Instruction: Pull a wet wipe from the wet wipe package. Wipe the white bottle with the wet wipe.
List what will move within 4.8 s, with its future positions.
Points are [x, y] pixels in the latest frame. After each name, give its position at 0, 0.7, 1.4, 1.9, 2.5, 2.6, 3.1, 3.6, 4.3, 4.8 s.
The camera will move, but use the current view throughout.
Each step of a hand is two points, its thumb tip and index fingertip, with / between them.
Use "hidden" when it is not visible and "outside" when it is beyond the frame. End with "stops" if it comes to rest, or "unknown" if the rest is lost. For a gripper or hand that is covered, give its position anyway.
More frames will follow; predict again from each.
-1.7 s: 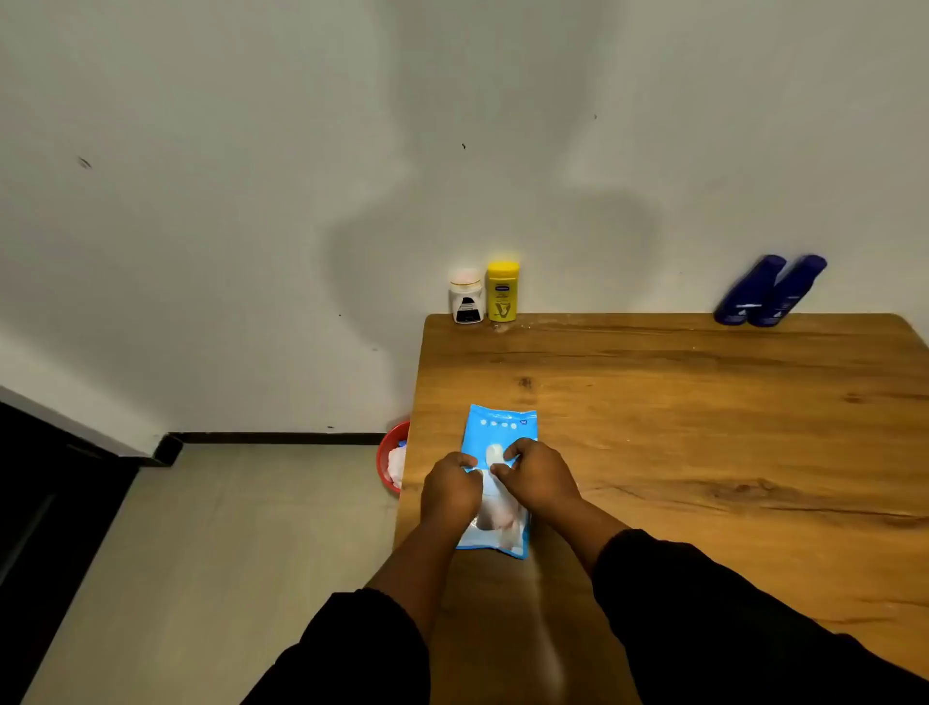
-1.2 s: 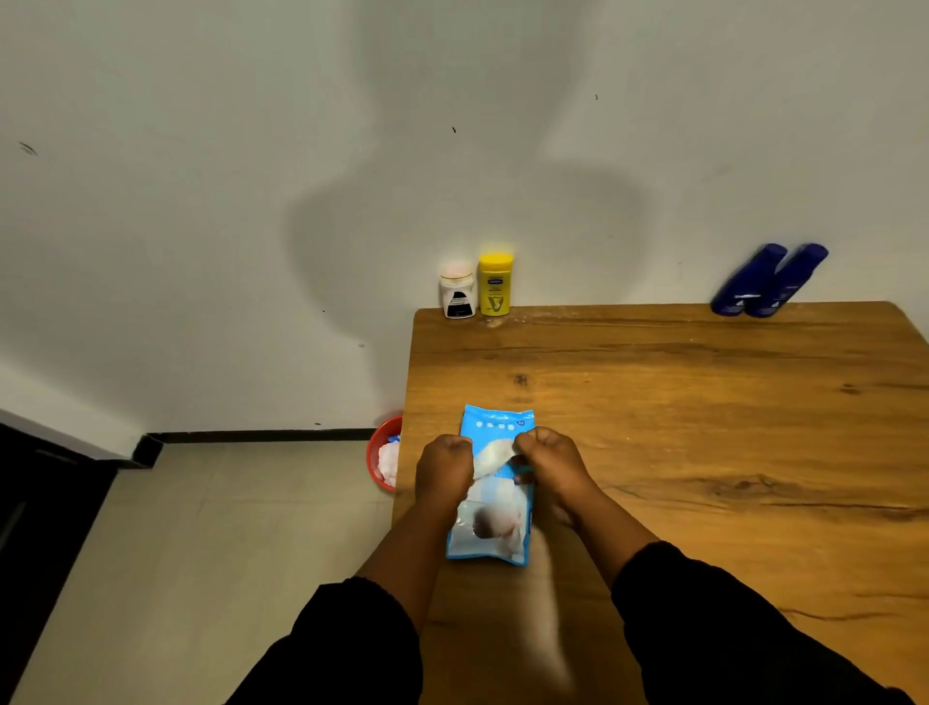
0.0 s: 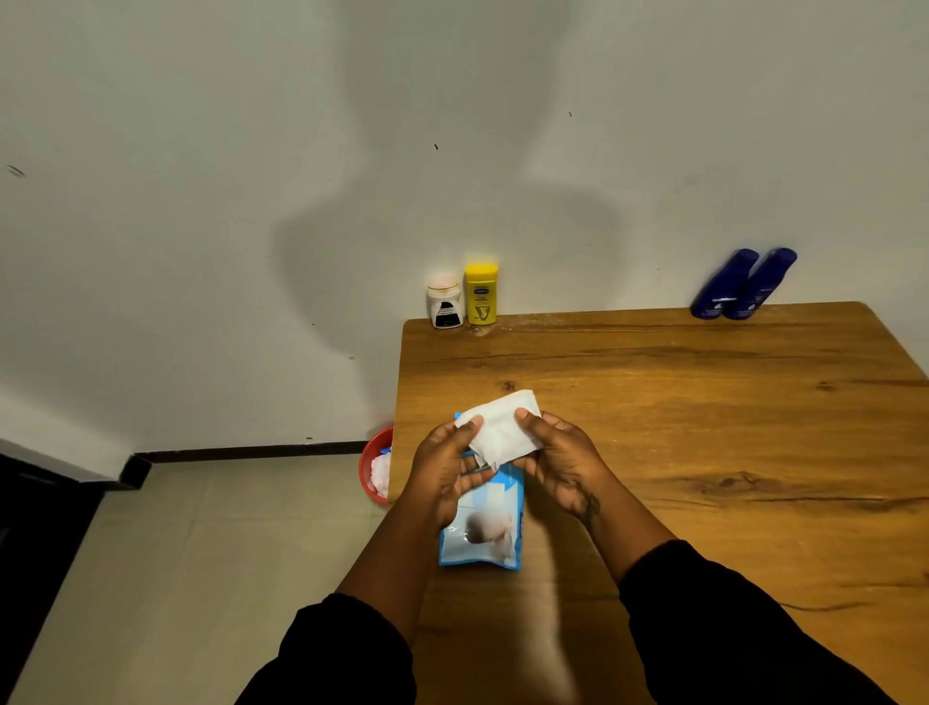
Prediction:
white wet wipe: [501, 427] [506, 434] [491, 431] [500, 425] [485, 371] [483, 359] [472, 345] [485, 354] [593, 346] [764, 327]
white bottle with black label: [444, 302] [444, 302] [444, 302] [444, 302] [444, 302] [444, 302] [452, 301] [454, 313] [560, 402] [671, 348]
left hand: [477, 420]/[478, 425] [505, 418]/[502, 427] [437, 389]/[444, 405] [433, 370]/[482, 389] [466, 345]/[460, 347] [455, 327]/[438, 323] [442, 303]/[439, 271] [452, 309]/[441, 290] [546, 364]/[549, 357] [699, 340]/[701, 339]
right hand: [516, 416]/[507, 412] [499, 437]/[495, 428] [542, 418]/[536, 410] [504, 382]/[490, 403] [478, 347]/[481, 353] [484, 339]/[488, 340] [485, 335]/[482, 326] [497, 344]/[489, 337] [591, 370]/[583, 392] [743, 375]/[710, 369]

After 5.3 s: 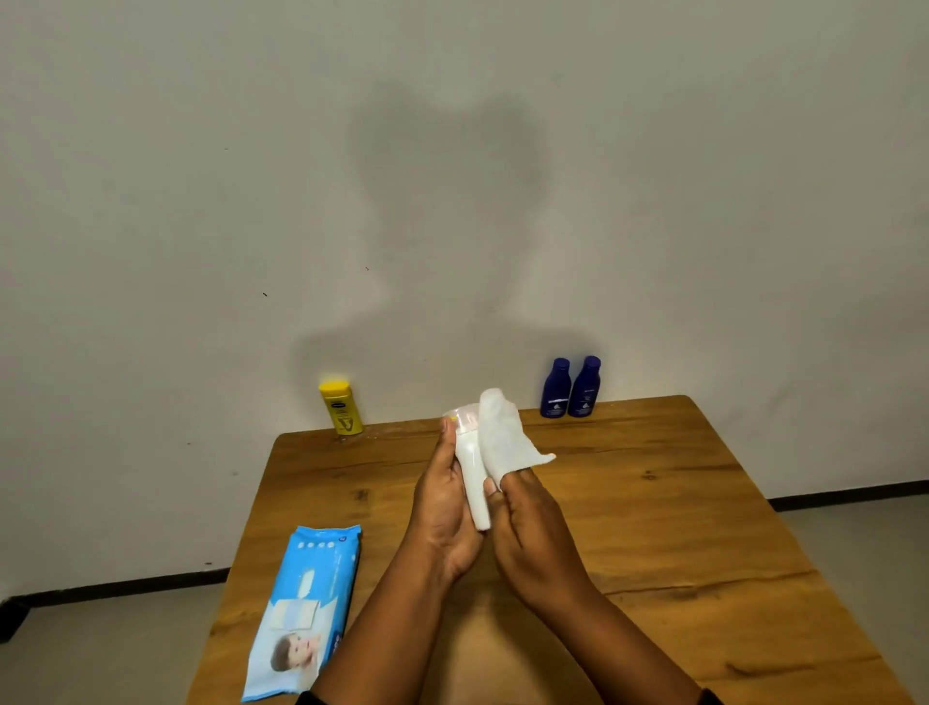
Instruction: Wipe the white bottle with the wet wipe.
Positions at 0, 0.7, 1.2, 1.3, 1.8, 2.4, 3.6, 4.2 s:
white wet wipe: [507, 436] [524, 394] [502, 415] [516, 407] [528, 440] [514, 440] [536, 378] [485, 415]
white bottle with black label: [472, 467] [509, 455] [495, 447] [492, 445] [485, 443] [474, 432] [496, 435] [457, 440]
left hand: [456, 424]/[504, 427] [515, 429]/[519, 401] [507, 450]/[518, 418] [513, 445]/[517, 415] [477, 408]/[486, 398] [452, 386]/[495, 407] [482, 391]/[497, 382] [456, 379]/[483, 402]
right hand: [486, 483]/[477, 466] [523, 420]/[507, 419] [499, 464]/[487, 423] [511, 446]/[498, 436] [514, 461]/[505, 462] [496, 475]/[494, 493] [531, 395]/[518, 395] [485, 438]/[463, 429]

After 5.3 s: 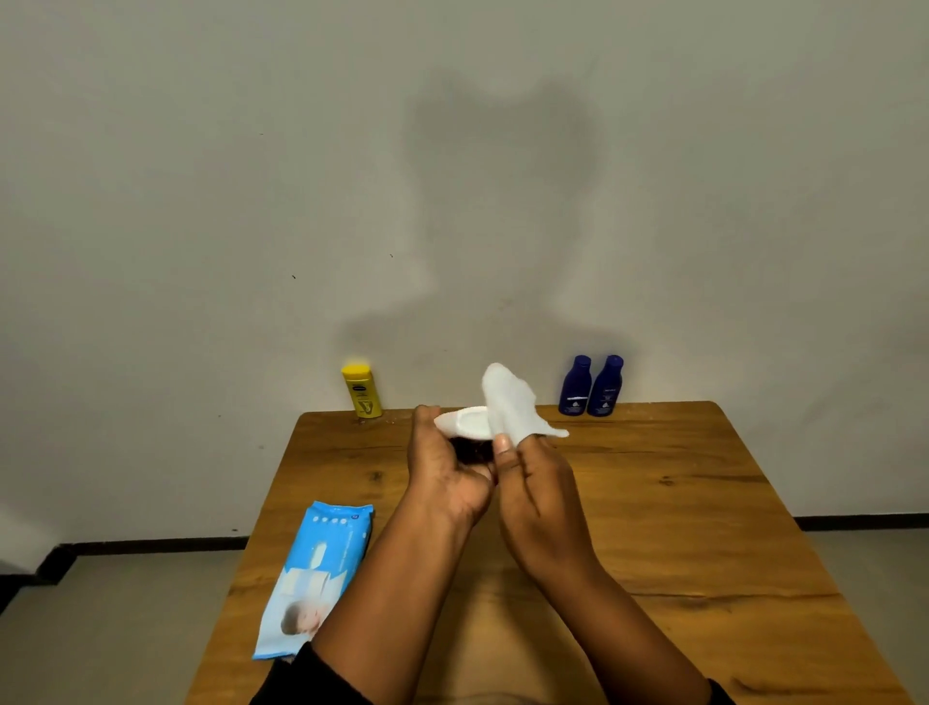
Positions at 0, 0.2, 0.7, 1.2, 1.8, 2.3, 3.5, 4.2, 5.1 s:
white wet wipe: [514, 407] [515, 419] [536, 414] [547, 390] [525, 376] [546, 369] [534, 382] [530, 374] [483, 427]
white bottle with black label: [467, 429] [469, 422] [492, 419] [503, 410] [494, 418] [511, 422] [502, 418] [502, 413] [447, 429]
left hand: [456, 404]/[482, 413] [448, 378]/[484, 393] [479, 385]/[491, 380] [501, 389]/[502, 369] [510, 405]/[512, 378] [513, 397]/[516, 372] [510, 385]/[519, 374] [486, 378]/[495, 367] unknown
right hand: [495, 437]/[480, 433] [522, 440]/[508, 437] [519, 430]/[509, 433] [542, 403]/[526, 413] [517, 407]/[511, 408] [523, 406]/[518, 411] [533, 394]/[517, 395] [537, 385]/[524, 384] unknown

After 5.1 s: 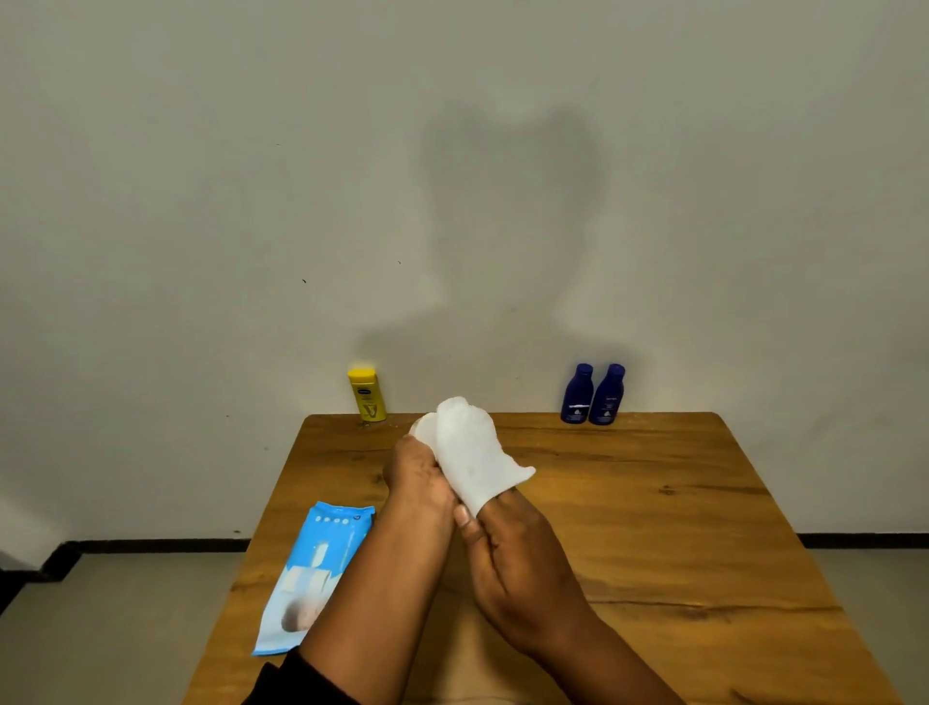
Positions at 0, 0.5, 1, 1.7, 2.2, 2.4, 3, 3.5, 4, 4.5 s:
white wet wipe: [484, 426] [459, 453] [408, 429] [397, 458] [339, 473] [329, 444] [327, 426] [331, 427] [334, 440] [327, 445]
white bottle with black label: [450, 429] [420, 437] [404, 405] [296, 432] [293, 417] [304, 401] [328, 397] stops

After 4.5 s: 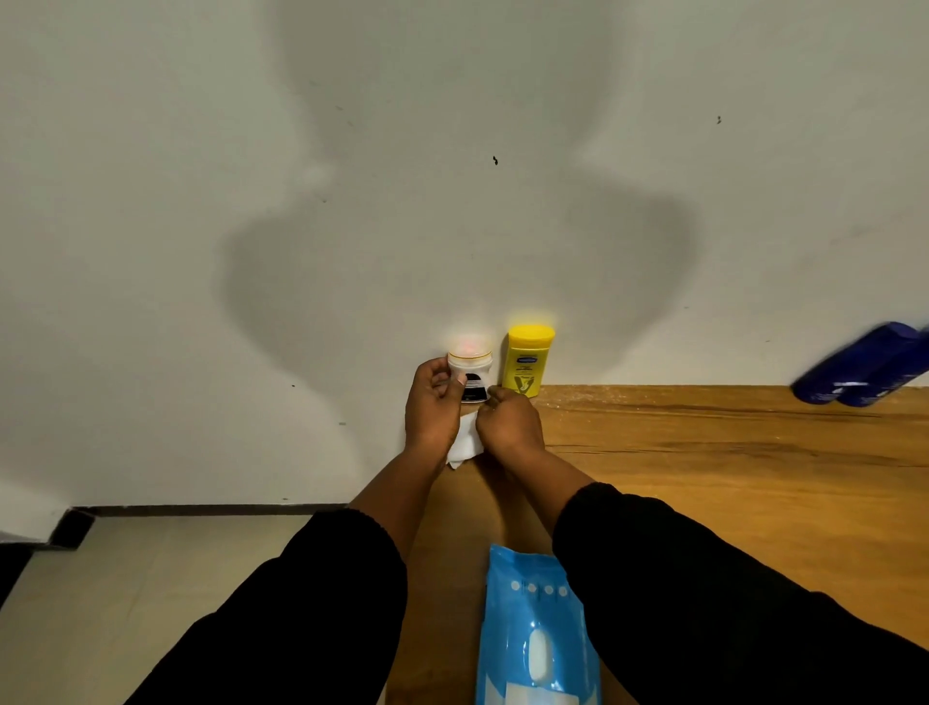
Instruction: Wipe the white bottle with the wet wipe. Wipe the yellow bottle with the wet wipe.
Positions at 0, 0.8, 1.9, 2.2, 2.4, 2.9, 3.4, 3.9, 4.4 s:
white wet wipe: [466, 440] [612, 396] [789, 413] outside outside outside outside outside outside
yellow bottle: [527, 360] [527, 360] [675, 424] [866, 490] outside outside outside outside outside
left hand: [460, 375]/[449, 363] [532, 397]/[510, 369] [678, 407]/[680, 402] [924, 514]/outside outside outside outside outside outside
right hand: [487, 406]/[491, 388] [559, 372]/[563, 372] [775, 422]/[752, 343] outside outside outside unknown

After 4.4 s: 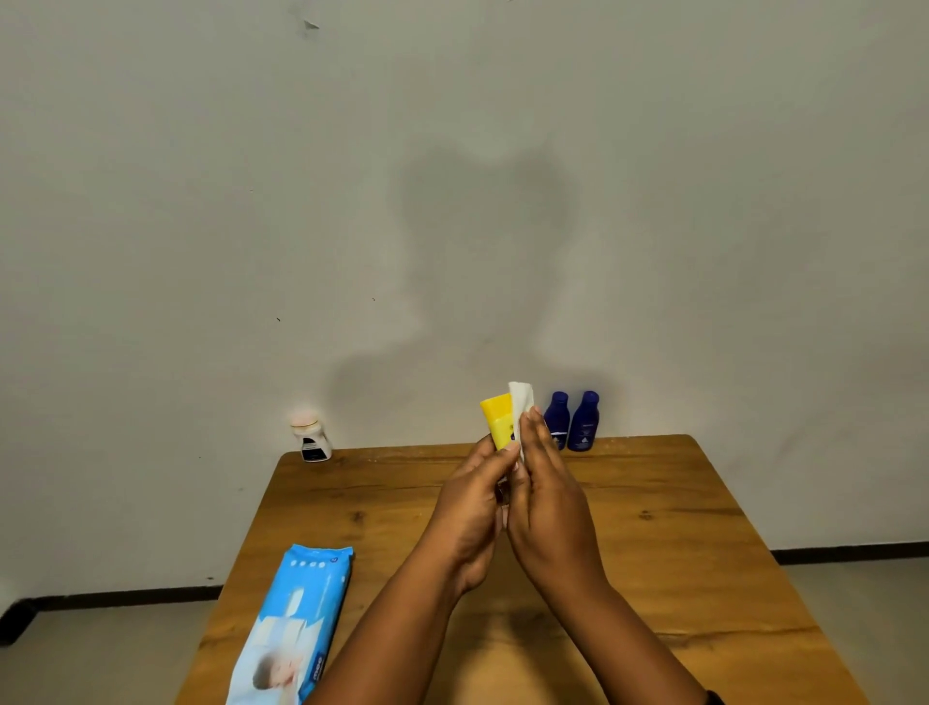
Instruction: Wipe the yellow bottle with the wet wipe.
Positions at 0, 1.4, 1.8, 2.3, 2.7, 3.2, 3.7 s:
white wet wipe: [523, 406] [509, 405] [521, 414] [554, 464] [535, 423] [519, 471] [491, 438]
yellow bottle: [501, 429] [508, 453] [509, 454] [501, 484] [495, 499] [478, 418] [479, 453]
left hand: [519, 447]/[533, 431] [510, 456]/[510, 422] [503, 473]/[507, 442] [515, 437]/[518, 459] [503, 447]/[533, 447] [464, 418]/[510, 424] [473, 425]/[511, 422]
right hand: [511, 458]/[526, 406] [521, 443]/[519, 404] [546, 437]/[537, 417] [587, 431]/[573, 423] [506, 456]/[496, 415] [494, 528]/[479, 486] [486, 494]/[466, 451]

